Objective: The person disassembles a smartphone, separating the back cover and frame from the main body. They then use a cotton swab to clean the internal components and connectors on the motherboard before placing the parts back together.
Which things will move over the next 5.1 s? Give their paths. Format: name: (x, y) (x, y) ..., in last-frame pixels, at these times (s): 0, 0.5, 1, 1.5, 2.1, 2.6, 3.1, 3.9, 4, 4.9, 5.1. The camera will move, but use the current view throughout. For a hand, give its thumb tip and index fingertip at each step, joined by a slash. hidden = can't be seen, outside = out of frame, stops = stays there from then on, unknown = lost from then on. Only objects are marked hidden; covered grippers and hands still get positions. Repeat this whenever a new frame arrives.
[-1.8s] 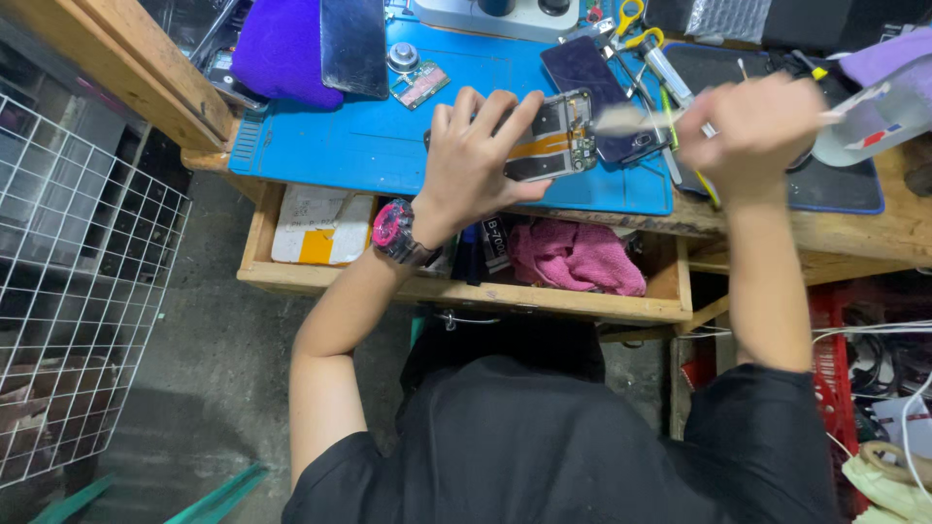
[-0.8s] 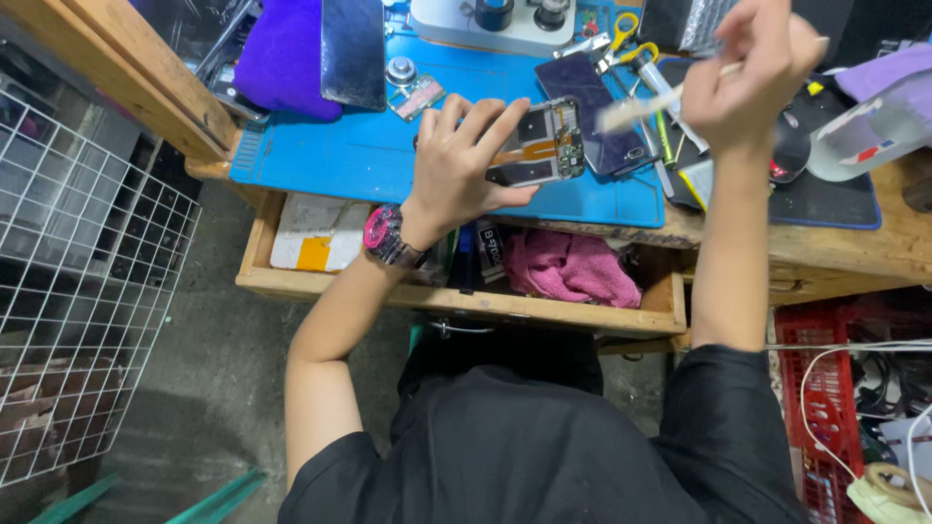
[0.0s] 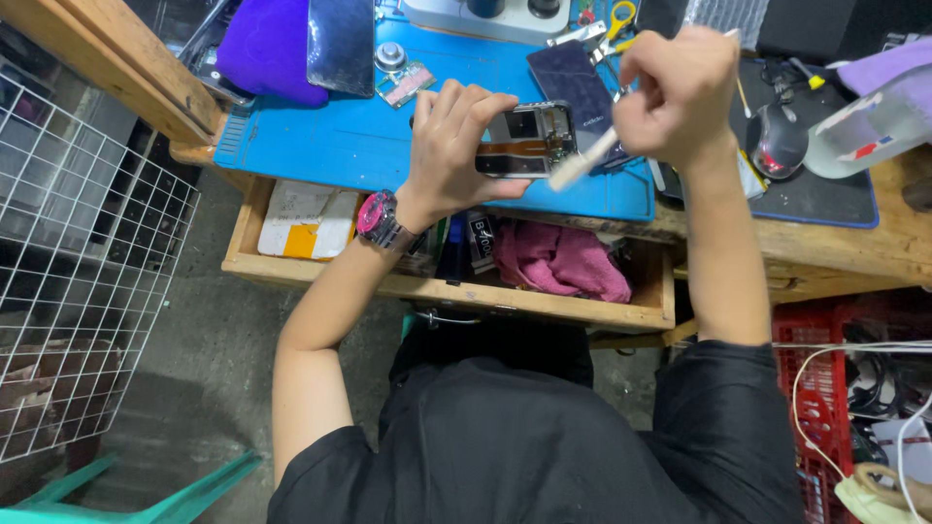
opened smartphone body with orange flex cable: (497, 141) (497, 150) (491, 154) (487, 153) (489, 156) (490, 155) (493, 156) (497, 163) (499, 161) (506, 141) (498, 137)
cream toothbrush: (641, 112) (646, 88) (705, 78) (645, 87) (652, 94) (636, 108) (633, 129) (619, 131) (636, 134) (718, 134) (729, 117)
left hand: (532, 179)/(508, 95) (529, 179)/(498, 111) (528, 181)/(490, 128) (524, 186)/(484, 132) (527, 182)/(487, 134) (524, 178)/(478, 125) (525, 177)/(478, 125) (527, 184)/(497, 137) (527, 182)/(492, 135) (534, 169)/(518, 99) (520, 177)/(537, 89)
right hand: (668, 63)/(663, 63) (646, 71)/(658, 72) (656, 70)/(668, 69) (639, 66)/(650, 63) (645, 88)/(654, 80) (633, 88)/(641, 81) (630, 107)/(637, 102) (612, 121)/(629, 117) (627, 113)/(637, 115) (705, 107)/(705, 103) (711, 129)/(687, 111)

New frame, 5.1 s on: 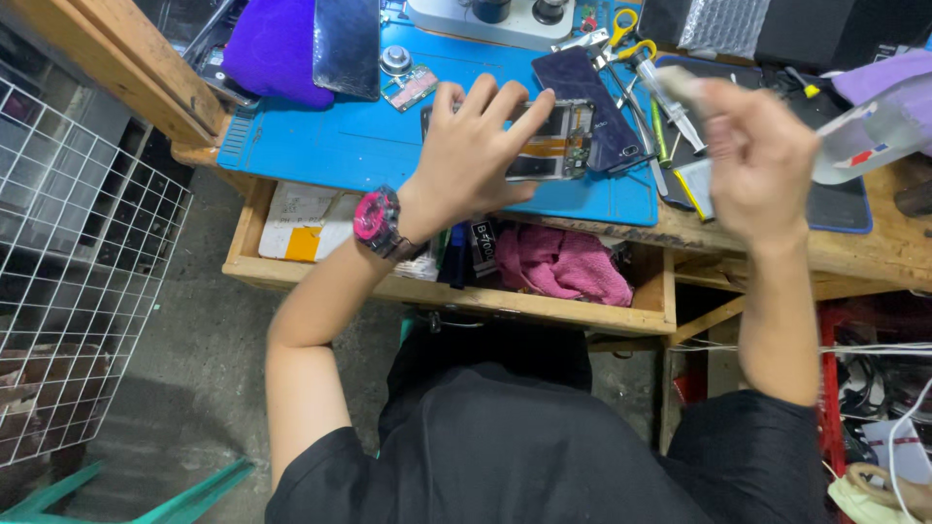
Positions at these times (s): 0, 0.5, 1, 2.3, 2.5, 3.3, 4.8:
opened smartphone body with orange flex cable: (507, 141) (522, 132) (518, 126) (514, 129) (520, 124) (519, 128) (501, 135)
cream toothbrush: (735, 124) (677, 167) (745, 149) (644, 189) (651, 187) (684, 158) (629, 129)
left hand: (527, 181)/(547, 94) (515, 178)/(560, 97) (509, 182)/(557, 97) (504, 175)/(545, 110) (503, 170)/(547, 111) (506, 175)/(547, 107) (526, 181)/(546, 92)
right hand: (718, 135)/(694, 118) (655, 172)/(617, 162) (722, 156)/(688, 130) (645, 184)/(606, 171) (652, 179)/(610, 169) (659, 166)/(646, 150) (610, 103)/(606, 90)

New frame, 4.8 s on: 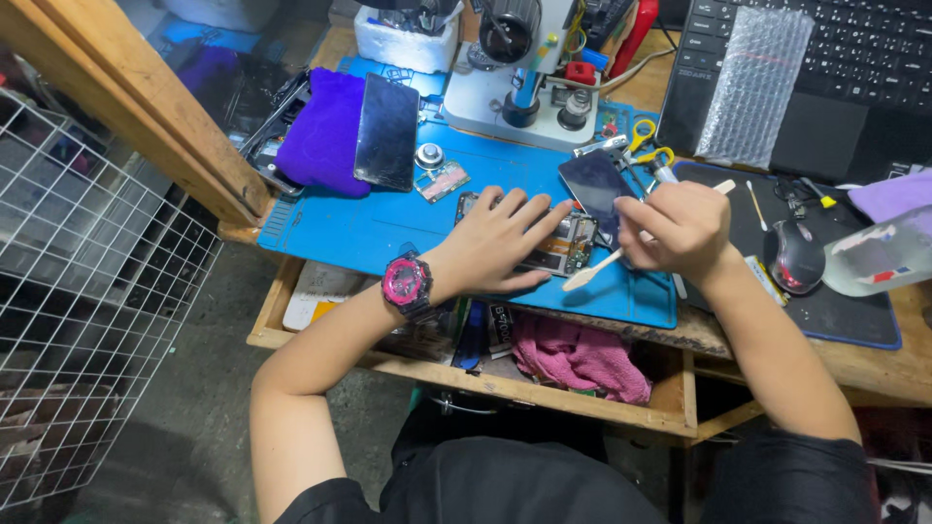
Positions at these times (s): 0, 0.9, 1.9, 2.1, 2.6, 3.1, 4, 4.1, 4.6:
cream toothbrush: (648, 237) (678, 197) (701, 184) (635, 220) (691, 169) (663, 214) (624, 227) (644, 208) (678, 188)
left hand: (546, 277)/(569, 200) (549, 279)/(561, 204) (547, 284)/(558, 208) (548, 285)/(561, 210) (548, 283)/(584, 234) (547, 286)/(577, 234) stops
right hand: (630, 211)/(627, 201) (667, 174)/(657, 161) (699, 158)/(685, 146) (634, 203)/(624, 187) (708, 143)/(696, 138) (651, 189)/(643, 179) (624, 207)/(614, 193) (634, 196)/(627, 184) (669, 180)/(659, 173)

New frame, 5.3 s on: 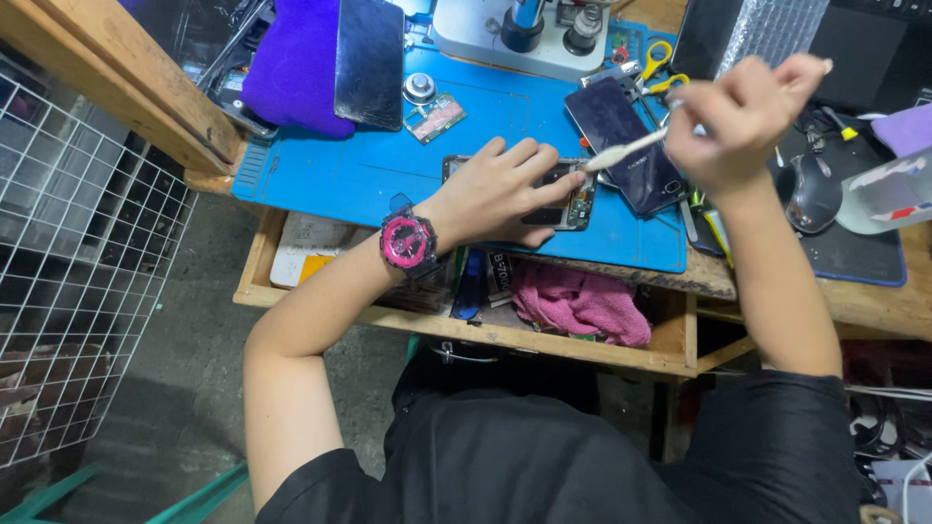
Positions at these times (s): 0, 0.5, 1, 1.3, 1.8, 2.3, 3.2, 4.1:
cream toothbrush: (699, 119) (715, 101) (631, 125) (628, 139) (631, 139) (634, 143) (611, 172) (647, 174)
left hand: (545, 230)/(583, 178) (542, 230)/(586, 179) (544, 229)/(585, 178) (545, 231)/(583, 179) (545, 232)/(583, 178) (547, 229)/(584, 178) (548, 237)/(570, 193) (548, 238)/(571, 186)
right hand: (710, 111)/(685, 106) (723, 85)/(701, 83) (594, 152)/(603, 137) (592, 160)/(599, 150) (593, 160)/(595, 155) (594, 163)/(594, 155) (595, 170)/(589, 158) (625, 202)/(615, 189)

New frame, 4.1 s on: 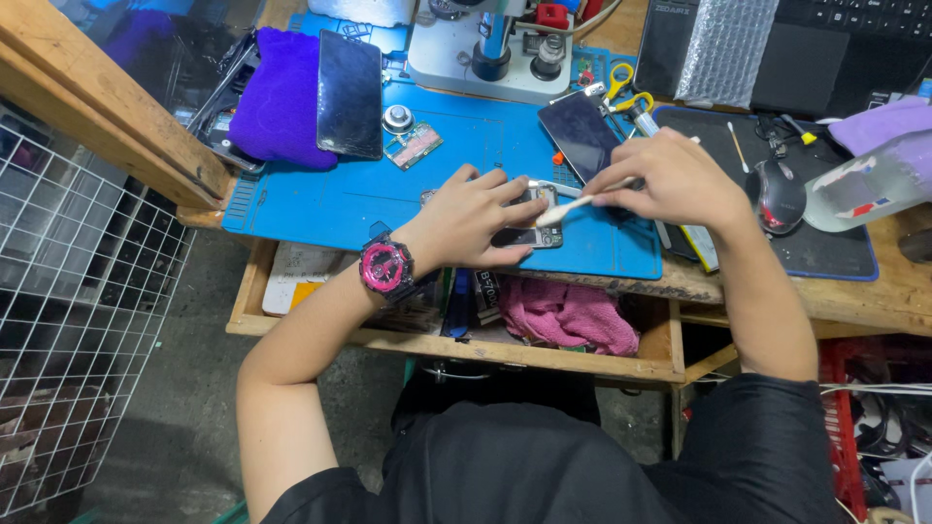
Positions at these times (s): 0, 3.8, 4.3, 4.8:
cream toothbrush: (616, 186) (627, 205) (618, 190) (560, 178)
right hand: (597, 213)/(588, 202) (618, 214)/(599, 205) (608, 201)/(588, 190) (579, 187)/(554, 173)

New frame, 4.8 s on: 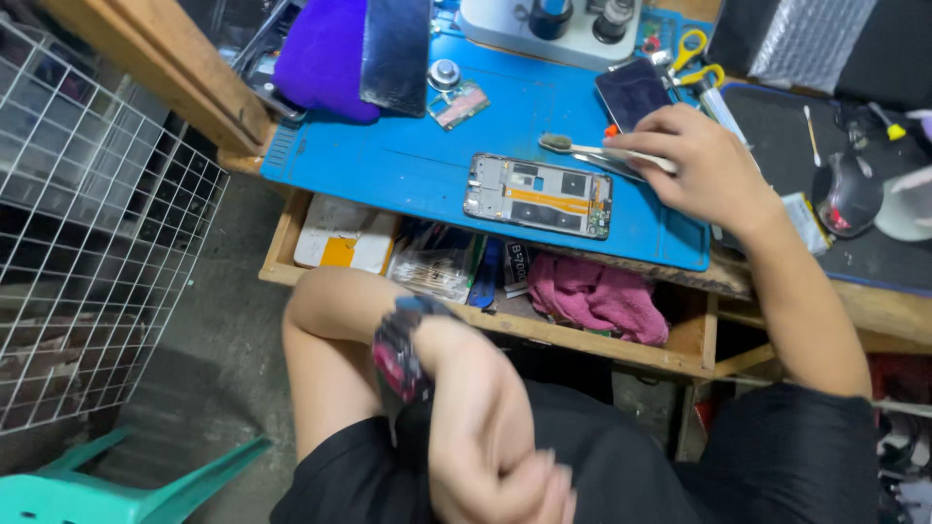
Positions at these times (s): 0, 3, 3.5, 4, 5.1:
cream toothbrush: (612, 153) (628, 141) stops

